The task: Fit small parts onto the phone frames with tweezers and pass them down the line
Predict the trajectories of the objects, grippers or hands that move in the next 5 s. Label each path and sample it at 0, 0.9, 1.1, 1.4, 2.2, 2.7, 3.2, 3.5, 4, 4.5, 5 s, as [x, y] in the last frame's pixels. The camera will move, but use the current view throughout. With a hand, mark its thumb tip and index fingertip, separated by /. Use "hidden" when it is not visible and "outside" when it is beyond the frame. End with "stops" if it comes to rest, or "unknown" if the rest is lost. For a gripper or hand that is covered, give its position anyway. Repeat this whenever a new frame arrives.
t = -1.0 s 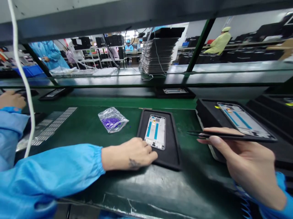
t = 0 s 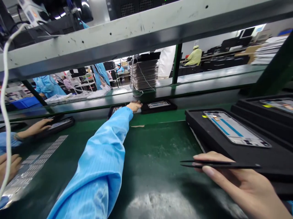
black tweezers: [215, 156] [210, 152] [175, 141] [137, 129] [135, 147] [137, 147] [141, 147] stops
black foam tray: [158, 106] [144, 169] [149, 202] [140, 195] stops
silver phone frame with blue strips: [158, 105] [144, 154] [148, 178] [144, 183] stops
clear bag of purple parts: [104, 144] [104, 144] [104, 144] [104, 144] [102, 139] [102, 139] [102, 139] [101, 140] [100, 139] [103, 140] [104, 140]
left hand: [141, 111]/[141, 107] [161, 209]/[159, 207] outside [109, 152]/[112, 155] [110, 142]/[112, 142] [109, 142]/[112, 143] [107, 144]/[111, 145] [102, 148]/[110, 142] [109, 143]/[110, 143] [104, 146]/[108, 147] [109, 146]/[109, 148]

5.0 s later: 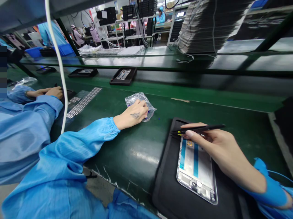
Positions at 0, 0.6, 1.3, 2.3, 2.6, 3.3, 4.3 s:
black tweezers: [198, 129] [198, 129] [212, 134] [208, 140] [206, 138] [208, 137] [219, 133]
silver phone frame with blue strips: [196, 167] [196, 167] [196, 167] [196, 167] [196, 167] [196, 167] [210, 179]
left hand: [147, 114]/[145, 115] [150, 111]/[151, 115] [174, 136]/[177, 134] [172, 140]/[177, 142] [172, 140]/[177, 141] [174, 139]/[177, 138] [200, 202]/[195, 200]
right hand: [185, 129]/[181, 132] [186, 129]/[183, 129] [197, 132]/[192, 131] [190, 141]/[184, 137] [189, 139]/[185, 138] [193, 137]/[189, 137] [207, 134]/[202, 132]

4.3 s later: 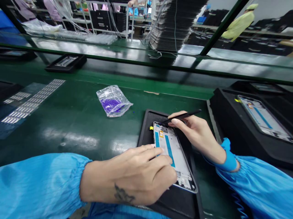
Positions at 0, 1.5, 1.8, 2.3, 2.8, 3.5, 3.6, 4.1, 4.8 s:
black tweezers: [179, 117] [181, 116] [180, 117] [179, 118] [180, 117] [180, 117] [180, 117] [182, 120] [186, 117]
silver phone frame with blue strips: [173, 156] [173, 156] [173, 156] [173, 157] [173, 157] [175, 158] [174, 158] [174, 159] [163, 159]
left hand: [166, 178]/[162, 177] [167, 178]/[162, 175] [167, 179]/[162, 175] [167, 178]/[163, 176] [165, 177]/[162, 175] [167, 178]/[159, 178] [167, 178]/[159, 179] [165, 180]/[161, 178] [157, 140]/[158, 139]

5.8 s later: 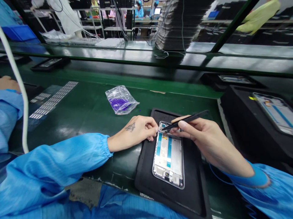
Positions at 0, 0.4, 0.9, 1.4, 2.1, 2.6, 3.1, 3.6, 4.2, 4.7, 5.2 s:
black tweezers: [184, 120] [184, 124] [194, 117] [189, 114] [179, 118] [184, 119] [183, 116] [183, 116] [183, 117] [208, 111] [254, 123]
black foam tray: [172, 162] [172, 162] [172, 162] [172, 162] [172, 162] [172, 162] [172, 162] [172, 162] [172, 162] [172, 162] [179, 161]
silver phone frame with blue strips: [169, 155] [169, 155] [169, 155] [175, 156] [177, 155] [177, 156] [177, 156] [177, 156] [177, 157] [173, 154] [169, 150]
left hand: [159, 128]/[158, 132] [159, 131]/[157, 136] [168, 149]/[164, 145] [173, 179]/[166, 176] [169, 179]/[169, 180] [169, 180]/[169, 180] [170, 179]/[172, 179] [170, 178]/[171, 179] [171, 180]/[171, 179] [170, 180]/[165, 175] [166, 191]/[161, 187]
right hand: [176, 121]/[171, 122] [172, 127]/[168, 126] [181, 119]/[177, 121] [180, 117]/[176, 117] [172, 121]/[169, 121] [175, 123]/[170, 121] [175, 118]/[172, 117] [174, 118]/[172, 118] [175, 120]/[171, 118] [191, 114]/[188, 112] [232, 120]/[224, 117]

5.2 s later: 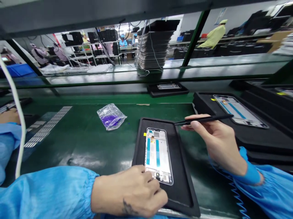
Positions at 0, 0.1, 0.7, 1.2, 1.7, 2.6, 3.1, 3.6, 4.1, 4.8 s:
black tweezers: [204, 120] [213, 120] [234, 123] [227, 126] [224, 130] [179, 132] [173, 125] [169, 126] [168, 128] [170, 119]
black foam tray: [164, 163] [162, 157] [132, 93] [123, 90] [101, 93] stops
silver phone frame with blue strips: [158, 155] [158, 149] [130, 91] [114, 91] [100, 92] stops
black foam tray: [168, 89] [168, 89] [168, 89] [168, 89] [161, 92] [164, 160] [161, 161] stops
silver phone frame with blue strips: [168, 86] [168, 86] [168, 86] [168, 86] [161, 89] [154, 144] [159, 157] stops
left hand: [157, 196]/[153, 193] [155, 185]/[151, 185] [128, 104]/[127, 101] [135, 95]/[137, 91] [146, 100]/[148, 98] [158, 164]/[154, 166] [116, 116]/[118, 118] [116, 121]/[117, 122] [117, 118]/[117, 120] [149, 130]/[147, 131]
right hand: [190, 120]/[187, 118] [196, 120]/[193, 118] [214, 122]/[207, 118] [213, 126]/[204, 124] [213, 129]/[203, 128] [174, 133]/[170, 132] [165, 126]/[164, 126] [162, 127]/[160, 128] [162, 128]/[160, 129] [163, 120]/[160, 121]

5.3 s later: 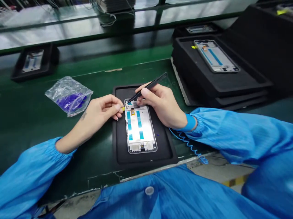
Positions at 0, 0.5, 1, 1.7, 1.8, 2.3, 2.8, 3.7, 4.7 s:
black tweezers: [146, 89] [169, 66] [171, 70] [177, 66] [176, 69] [146, 83] [134, 90] [135, 88] [139, 89]
left hand: [124, 106]/[123, 108] [161, 136]/[158, 136] [145, 133]/[167, 132] [154, 122]/[144, 126] [142, 119]/[133, 120] [120, 104]/[121, 107] [120, 104]/[120, 109] [121, 104]/[124, 102] [121, 104]/[121, 101]
right hand: [141, 88]/[138, 91] [159, 64]/[152, 71] [163, 66]/[156, 74] [169, 65]/[157, 73] [169, 67]/[156, 76] [137, 87]/[134, 86] [125, 95]/[125, 94] [127, 91]/[126, 93] [129, 93]/[128, 92]

